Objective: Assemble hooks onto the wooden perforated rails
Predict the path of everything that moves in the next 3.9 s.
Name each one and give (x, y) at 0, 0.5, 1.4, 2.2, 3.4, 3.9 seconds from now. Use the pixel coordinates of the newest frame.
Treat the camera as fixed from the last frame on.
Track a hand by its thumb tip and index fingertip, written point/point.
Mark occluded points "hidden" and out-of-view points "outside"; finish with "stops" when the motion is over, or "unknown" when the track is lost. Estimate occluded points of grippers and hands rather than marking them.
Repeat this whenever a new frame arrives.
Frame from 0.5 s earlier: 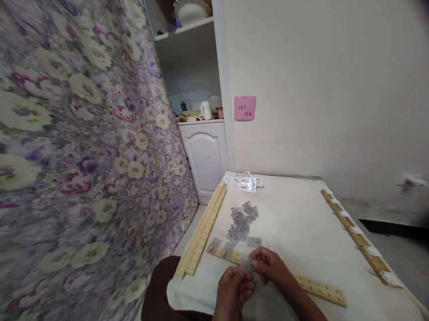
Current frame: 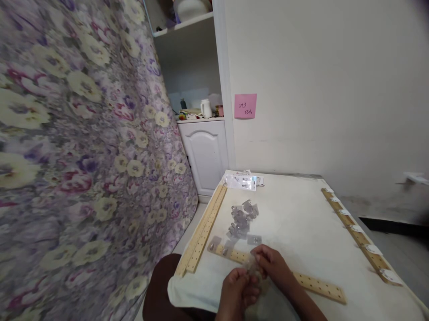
clear adhesive hook with metal peg: (252, 264) (246, 258) stops
left hand: (252, 272)/(247, 277) (245, 264)/(244, 275) (241, 262)/(243, 269) (241, 262)/(245, 269) (242, 260)/(246, 272) (242, 258)/(246, 271)
right hand: (254, 256)/(253, 257) (252, 253)/(248, 252) (248, 251)/(242, 247) (249, 257)/(244, 253) stops

